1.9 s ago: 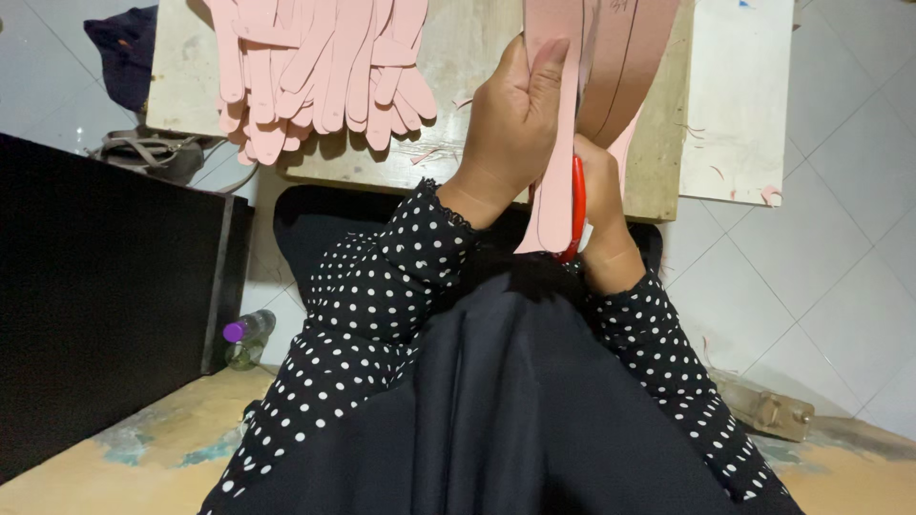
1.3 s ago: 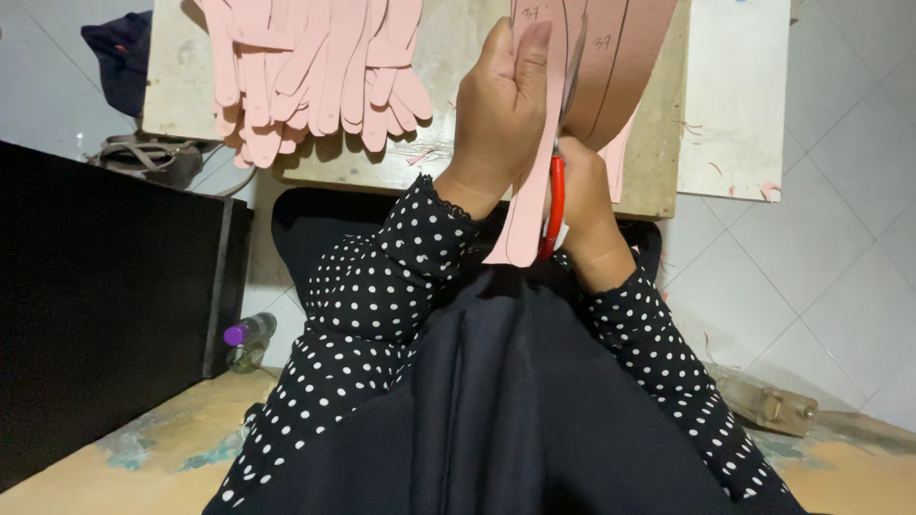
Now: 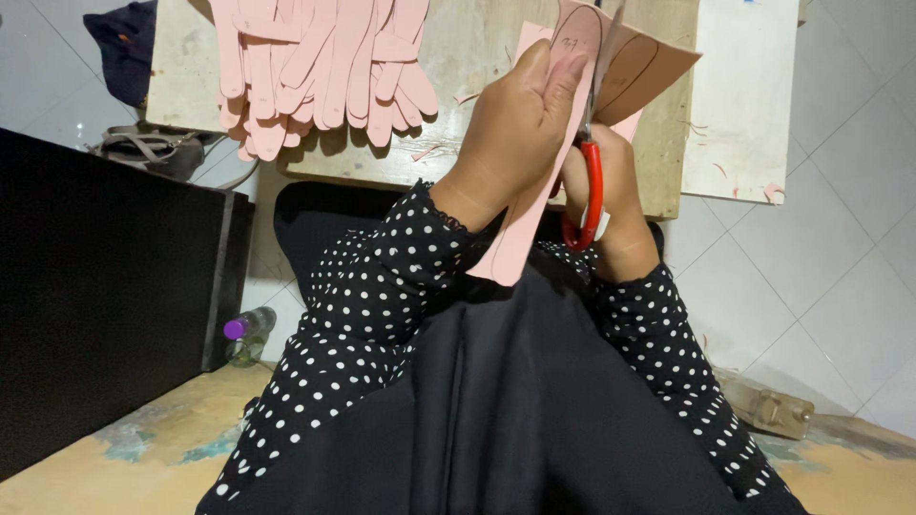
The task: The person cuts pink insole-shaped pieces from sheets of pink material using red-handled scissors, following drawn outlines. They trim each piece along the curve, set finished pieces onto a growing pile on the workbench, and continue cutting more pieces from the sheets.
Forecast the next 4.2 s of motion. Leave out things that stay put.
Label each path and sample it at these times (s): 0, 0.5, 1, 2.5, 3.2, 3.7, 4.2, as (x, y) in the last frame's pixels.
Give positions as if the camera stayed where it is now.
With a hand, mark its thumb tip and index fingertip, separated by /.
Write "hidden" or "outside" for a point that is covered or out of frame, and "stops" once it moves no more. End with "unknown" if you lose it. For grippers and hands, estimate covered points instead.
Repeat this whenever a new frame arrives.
red-handled scissors: (585, 134) (584, 131) (593, 121) (597, 116) (558, 134) (565, 133) (571, 133)
pink insole piece: (547, 143) (534, 149) (531, 148) (492, 90) (442, 9) (477, 11) (463, 23)
pink strip with drawn outline: (637, 74) (629, 82) (623, 86) (587, 95) (556, 105) (557, 117) (582, 122)
left hand: (579, 64)/(556, 77) (567, 67)/(543, 85) (572, 72)/(546, 90) (535, 74)/(549, 66) (510, 48)/(509, 43) (531, 54)/(523, 44) (538, 66)/(535, 60)
right hand: (565, 148)/(552, 147) (564, 150)/(555, 165) (573, 137)/(565, 150) (578, 132)/(570, 149) (537, 154)/(536, 171) (543, 153)/(538, 163) (538, 154)/(528, 148)

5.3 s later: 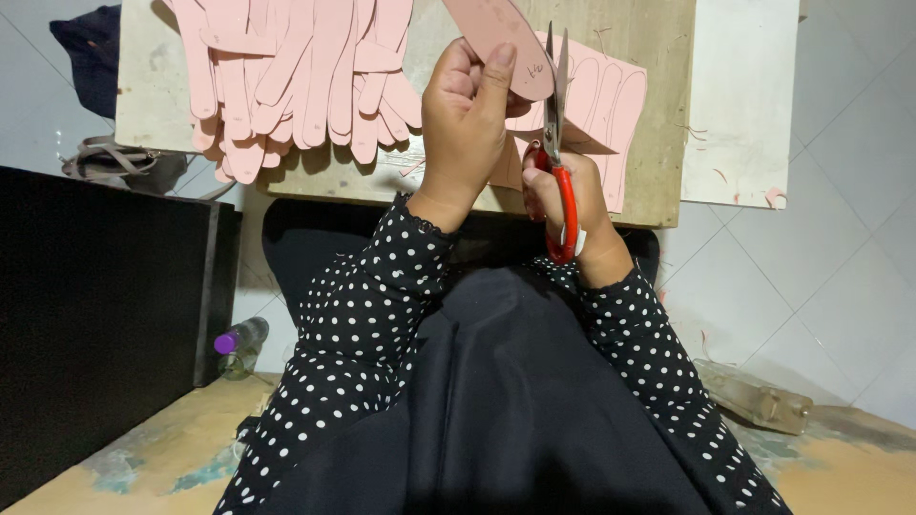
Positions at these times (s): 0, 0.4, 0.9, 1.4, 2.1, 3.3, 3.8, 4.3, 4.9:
red-handled scissors: (552, 146) (550, 137) (558, 131) (555, 108) (573, 97) (534, 160) (526, 173) (527, 172) (535, 175)
pink insole piece: (494, 26) (501, 16) (534, 8) outside (520, 31) (495, 66) (483, 64) (485, 66) (494, 70)
pink strip with drawn outline: (558, 139) (554, 132) (569, 129) (591, 107) (569, 208) stops
left hand: (504, 54)/(515, 53) (507, 35)/(516, 11) (538, 39)/(534, 14) (549, 11)/outside (502, 25)/(513, 34) (475, 36)/(475, 25) (457, 34)/(457, 19) (454, 34)/(451, 20) (471, 43)/(475, 25)
right hand: (530, 173)/(525, 181) (531, 162)/(525, 178) (538, 152)/(527, 157) (536, 118)/(531, 144) (527, 112)/(522, 116) (510, 199)/(507, 201) (505, 212)/(504, 204) (508, 203)/(506, 205) (515, 201)/(510, 209)

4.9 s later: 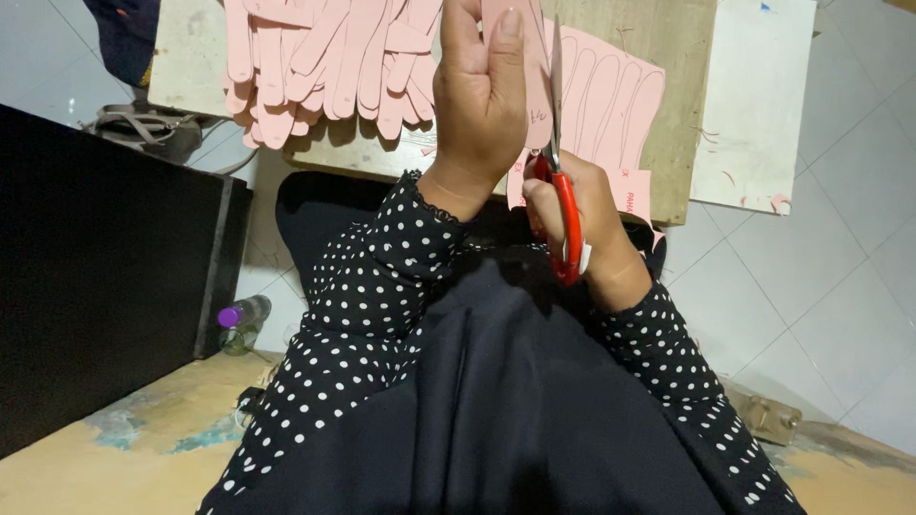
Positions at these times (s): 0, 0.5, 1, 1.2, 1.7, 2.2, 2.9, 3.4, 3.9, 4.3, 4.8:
red-handled scissors: (554, 160) (563, 159) (570, 156) (572, 160) (580, 158) (584, 156) (581, 171) (572, 163) (582, 171) (588, 160) (583, 163)
pink insole piece: (527, 50) (536, 47) (554, 48) (557, 43) (572, 51) (577, 55) (554, 89) (546, 87) (560, 97) (576, 105) (565, 107)
left hand: (508, 22)/(512, 6) (527, 32)/(531, 25) (548, 42)/(554, 39) (549, 43)/(555, 40) (565, 56)/(572, 48) (572, 60)/(579, 54) (550, 42)/(565, 56) (541, 36)/(559, 48) (555, 57)/(556, 82) (571, 76)/(585, 91) (551, 53)/(568, 72)
right hand: (532, 184)/(527, 192) (538, 179)/(531, 179) (545, 172)/(536, 176) (542, 165)/(539, 180) (554, 157)/(545, 172) (565, 159)/(545, 168) (544, 183)/(536, 197) (540, 173)/(532, 189) (547, 174)/(543, 183) (551, 162)/(544, 171) (550, 165)/(545, 185)

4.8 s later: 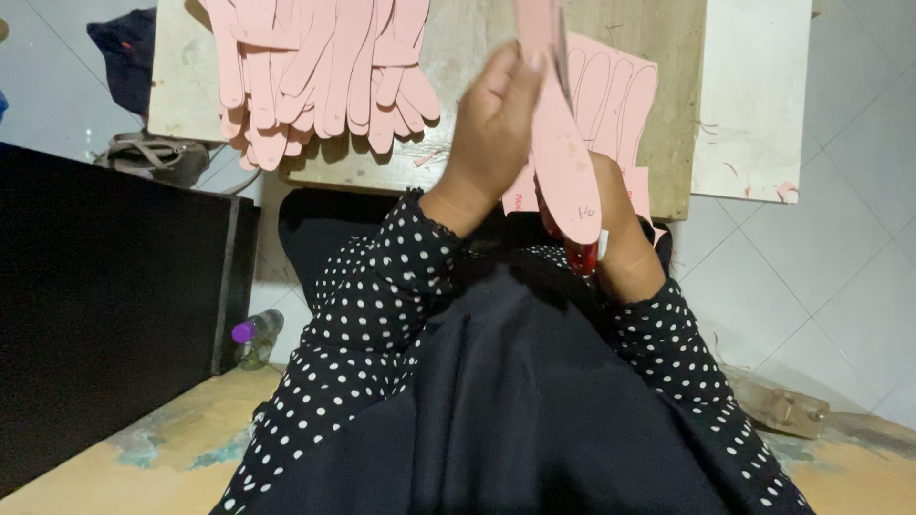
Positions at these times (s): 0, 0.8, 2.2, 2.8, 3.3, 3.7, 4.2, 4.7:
red-handled scissors: (577, 164) (544, 167) (558, 156) (555, 147) (568, 151) stops
pink insole piece: (552, 112) (546, 125) (562, 170) (552, 164) (553, 190) (533, 190) (505, 194) (508, 205)
thin pink offcut: hidden hidden hidden hidden hidden hidden (584, 75) (595, 97)
left hand: (533, 59)/(554, 76) (532, 56)/(547, 77) (544, 75)/(551, 107) (532, 62)/(542, 77) (553, 70)/(559, 80) (559, 73)/(566, 84) (552, 76)/(561, 88) (566, 93)/(571, 104)
right hand: (544, 168)/(541, 188) (532, 178)/(531, 201) (536, 160)/(528, 166) (530, 160)/(527, 153) (537, 169)/(537, 166) (553, 170)/(531, 162) (550, 173)/(541, 189) (550, 175)/(541, 174)

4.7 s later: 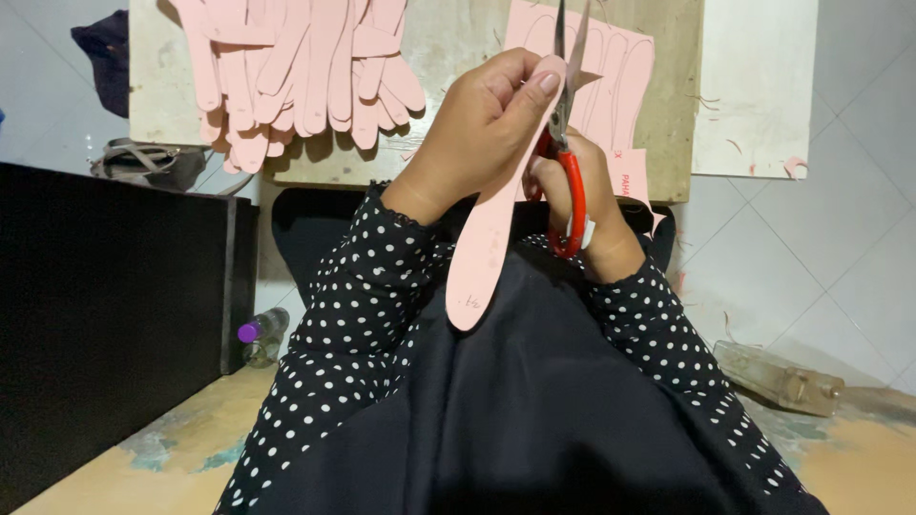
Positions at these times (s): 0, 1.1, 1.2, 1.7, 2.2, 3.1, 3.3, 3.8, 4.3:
red-handled scissors: (560, 140) (587, 131) (601, 130) (634, 119) (641, 107) (769, 115) (857, 72) (703, 81) (638, 90)
pink strip with drawn outline: (585, 176) (585, 176) (585, 176) (585, 176) (585, 176) (612, 94) (622, 37) outside outside
thin pink offcut: (584, 79) (443, 47) (443, 47) (442, 55) hidden hidden hidden hidden hidden
left hand: (553, 77)/(559, 88) (399, 84)/(379, 65) (481, 103)/(453, 57) (480, 97)/(489, 76) (709, 221)/(777, 135) (539, 168)/(548, 119) (520, 97)/(569, 77) outside (577, 7)/(573, 4)
right hand: (543, 163)/(533, 162) (562, 147)/(563, 161) (576, 141)/(574, 153) (607, 114)/(597, 131) (606, 104)/(598, 122) (754, 112)/(720, 125) (808, 62)/(774, 88) (634, 79)/(632, 65) (576, 122)/(582, 100)

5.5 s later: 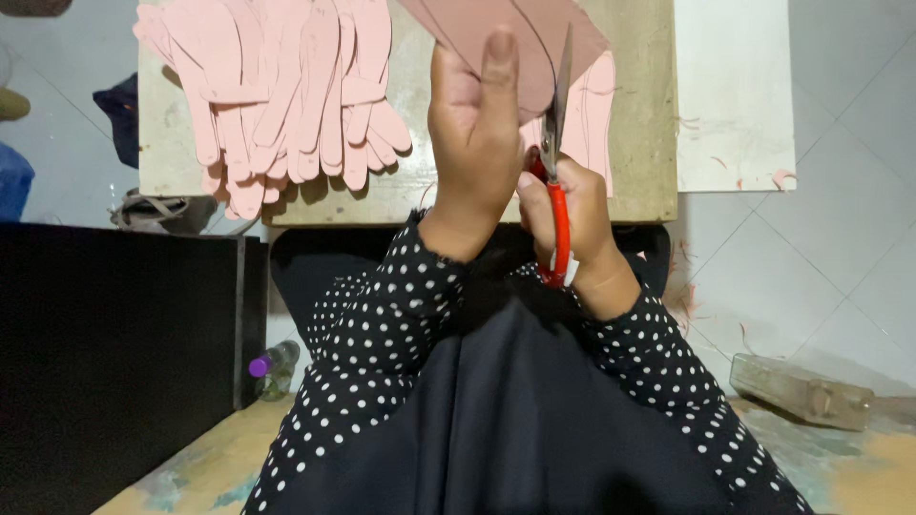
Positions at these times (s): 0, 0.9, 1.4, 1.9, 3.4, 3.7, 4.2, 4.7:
red-handled scissors: (551, 160) (541, 167) (541, 162) (549, 164) (543, 159) (523, 156) (544, 159) (563, 161)
pink strip with drawn outline: (522, 40) (508, 53) (519, 59) (525, 59) (522, 73) (512, 71) (532, 89) (556, 97)
left hand: (503, 57)/(509, 54) (472, 50)/(489, 40) (500, 49)/(499, 33) (521, 63)/(519, 60) (511, 53)/(499, 64) (507, 59)/(485, 64) (515, 74)/(513, 99) (539, 91)/(537, 111)
right hand: (523, 176)/(527, 192) (520, 184)/(518, 191) (514, 187)/(509, 197) (527, 184)/(517, 194) (526, 179)/(523, 201) (512, 183)/(496, 203) (523, 177)/(509, 187) (528, 159)/(525, 147)

